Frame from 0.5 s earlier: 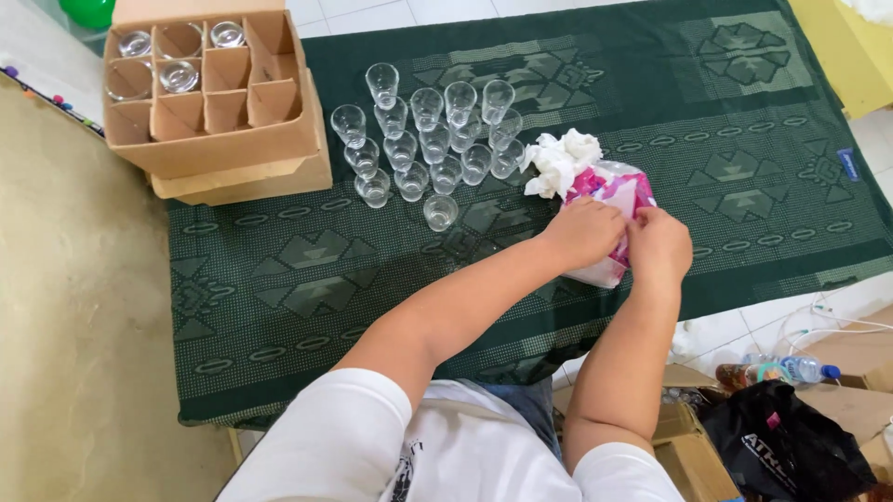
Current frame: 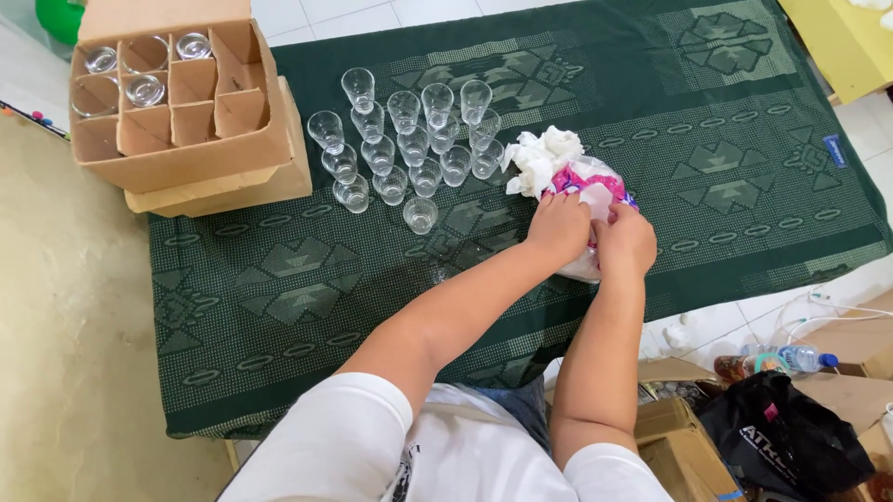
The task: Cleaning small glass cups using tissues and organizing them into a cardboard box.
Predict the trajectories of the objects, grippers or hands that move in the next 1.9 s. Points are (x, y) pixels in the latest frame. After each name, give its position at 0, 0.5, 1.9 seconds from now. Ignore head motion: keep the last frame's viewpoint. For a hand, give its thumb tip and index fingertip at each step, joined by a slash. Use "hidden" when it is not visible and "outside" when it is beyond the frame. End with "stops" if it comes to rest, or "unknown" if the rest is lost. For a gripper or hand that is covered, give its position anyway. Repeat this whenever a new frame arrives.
pink plastic tissue pack: (590, 215) (578, 208) (569, 245)
left hand: (583, 219)/(580, 217) (573, 224)/(573, 210) (615, 204)/(596, 169)
right hand: (595, 226)/(610, 213) (575, 190)/(586, 182) (600, 183)/(608, 188)

